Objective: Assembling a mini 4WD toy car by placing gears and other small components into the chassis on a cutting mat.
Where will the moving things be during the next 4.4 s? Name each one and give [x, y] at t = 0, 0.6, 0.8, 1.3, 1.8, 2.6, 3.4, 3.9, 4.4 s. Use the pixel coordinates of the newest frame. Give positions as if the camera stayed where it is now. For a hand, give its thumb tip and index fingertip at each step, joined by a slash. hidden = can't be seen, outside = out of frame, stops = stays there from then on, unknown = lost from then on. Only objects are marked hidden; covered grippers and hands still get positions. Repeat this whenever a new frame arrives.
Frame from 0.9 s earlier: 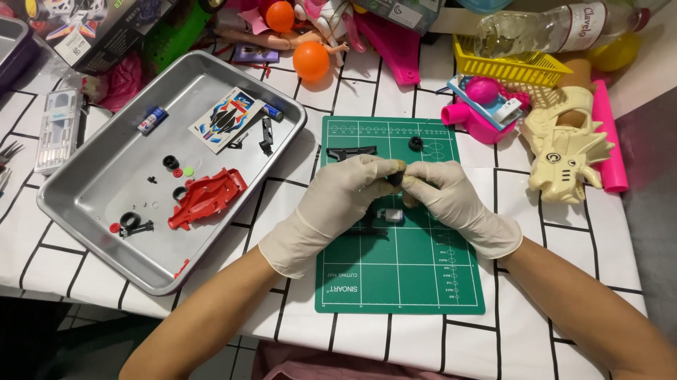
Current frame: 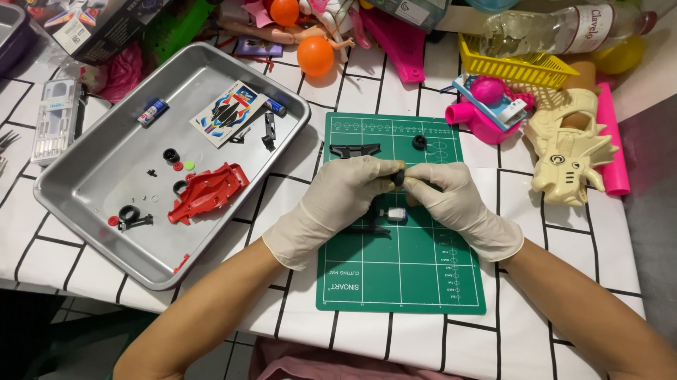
black toy wheel with metal axle: [398, 177] [401, 176] [400, 178] [397, 175] [389, 162] [433, 150] [417, 154] stops
left hand: [395, 183]/[404, 165] [394, 184]/[401, 166] [395, 185]/[401, 168] [394, 181]/[399, 165] [388, 162]/[392, 150] [376, 149]/[383, 134] [377, 155]/[387, 143] [378, 179]/[379, 159] [191, 203]/[196, 151]
right hand: [408, 182]/[400, 187] [408, 180]/[401, 189] [407, 183]/[400, 189] [406, 182]/[402, 180] [421, 163]/[416, 157] [446, 133]/[447, 124] [458, 140]/[462, 121] [403, 177]/[399, 170] [397, 177]/[386, 176]

